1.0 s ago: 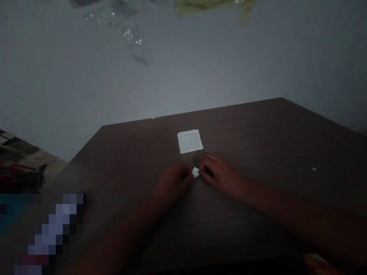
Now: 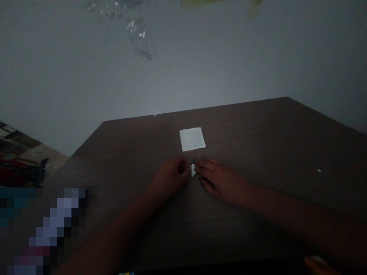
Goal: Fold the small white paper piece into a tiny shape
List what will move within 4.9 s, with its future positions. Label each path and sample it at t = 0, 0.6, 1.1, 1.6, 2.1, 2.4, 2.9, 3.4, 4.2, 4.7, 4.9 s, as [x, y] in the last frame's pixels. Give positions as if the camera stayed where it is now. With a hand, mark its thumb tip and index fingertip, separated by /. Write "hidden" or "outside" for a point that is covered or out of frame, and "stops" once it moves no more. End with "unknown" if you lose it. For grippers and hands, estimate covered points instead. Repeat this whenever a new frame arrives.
small folded white paper: [193, 170] [192, 169] [191, 170] [190, 168] [195, 171] [198, 171] stops
left hand: [188, 169]/[189, 168] [184, 171]/[190, 166] [189, 170]/[188, 164] [188, 173]/[189, 167] [192, 178]/[195, 176] [196, 180]/[199, 180] [196, 179]/[197, 179] [194, 176]/[196, 181] [193, 177]/[195, 184] [198, 179]/[197, 182] [198, 179]/[198, 182]
right hand: [200, 179]/[189, 172] [199, 184]/[188, 172] [199, 184]/[188, 172] [198, 183]/[188, 173] [200, 173]/[191, 171] [200, 174]/[198, 170] [204, 164]/[206, 162] [203, 172]/[203, 168] [202, 180]/[204, 174] [204, 174]/[207, 169] [204, 179]/[207, 173]

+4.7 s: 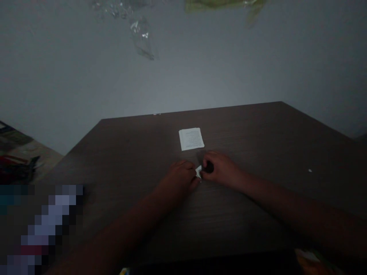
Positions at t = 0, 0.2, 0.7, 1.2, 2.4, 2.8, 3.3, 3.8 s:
right hand: [201, 173]/[205, 169] [202, 178]/[205, 172] [202, 178]/[206, 172] [203, 174]/[207, 170] [198, 180]/[204, 176] [203, 170]/[208, 167] [203, 173]/[208, 170] [205, 167]/[206, 166]

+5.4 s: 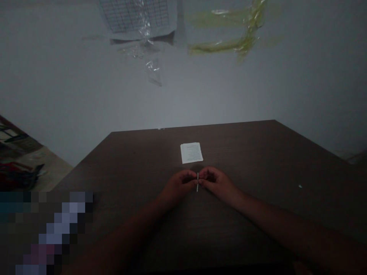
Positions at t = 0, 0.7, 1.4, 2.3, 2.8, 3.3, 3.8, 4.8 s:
left hand: [200, 181]/[196, 180] [198, 180]/[196, 179] [199, 181]/[196, 177] [195, 181]/[199, 177] [194, 182]/[199, 178] [193, 187]/[200, 182] [195, 188]/[201, 184] [196, 181]/[195, 182]

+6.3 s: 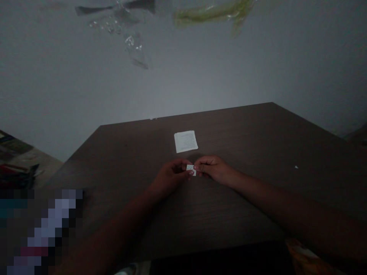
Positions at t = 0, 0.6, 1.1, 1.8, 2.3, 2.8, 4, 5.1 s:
small folded white paper: [192, 170] [193, 179] [193, 181] [194, 180] [196, 180] [196, 181] [194, 169] [194, 169]
left hand: [194, 171]/[192, 168] [190, 175]/[187, 181] [188, 181]/[192, 183] [193, 185]/[193, 186] [193, 183]/[192, 186] [193, 187]/[192, 185] [190, 170]/[190, 177] [192, 167]/[189, 176]
right hand: [190, 168]/[195, 173] [190, 174]/[194, 179] [192, 177]/[193, 180] [196, 181]/[196, 181] [200, 183]/[201, 182] [200, 178]/[202, 179] [193, 166]/[194, 170] [192, 165]/[195, 170]

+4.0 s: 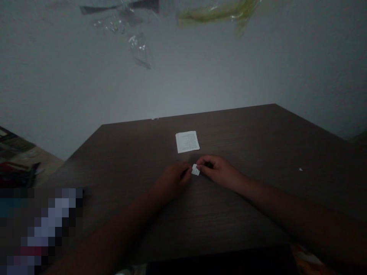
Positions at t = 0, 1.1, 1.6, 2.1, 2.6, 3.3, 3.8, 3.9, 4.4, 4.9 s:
small folded white paper: [196, 170] [195, 170] [195, 167] [193, 160] [194, 162] [195, 166] [192, 166] [192, 165] [197, 171] [197, 173]
left hand: [191, 170]/[191, 178] [193, 168]/[190, 177] [191, 165]/[191, 174] [186, 159]/[186, 165] unknown
right hand: [194, 167]/[195, 171] [193, 166]/[196, 170] [194, 163]/[198, 168] [199, 157]/[203, 161] [199, 161]/[204, 162] [196, 171]/[198, 168] [195, 169]/[198, 164] [194, 168]/[199, 163] [197, 168]/[196, 157] [197, 170]/[198, 167]

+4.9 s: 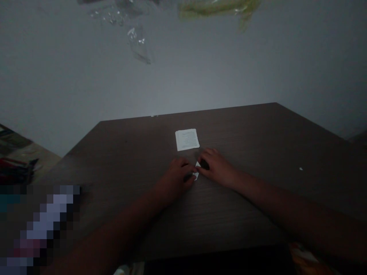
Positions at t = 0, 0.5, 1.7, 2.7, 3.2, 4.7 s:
left hand: [192, 177]/[197, 174] [189, 181]/[196, 179] [192, 187]/[197, 183] [195, 181]/[200, 184] stops
right hand: [196, 168]/[198, 166] [195, 167]/[197, 164] [201, 174]/[197, 177] [202, 177]/[199, 173] [200, 175]/[198, 171] [203, 180]/[201, 171]

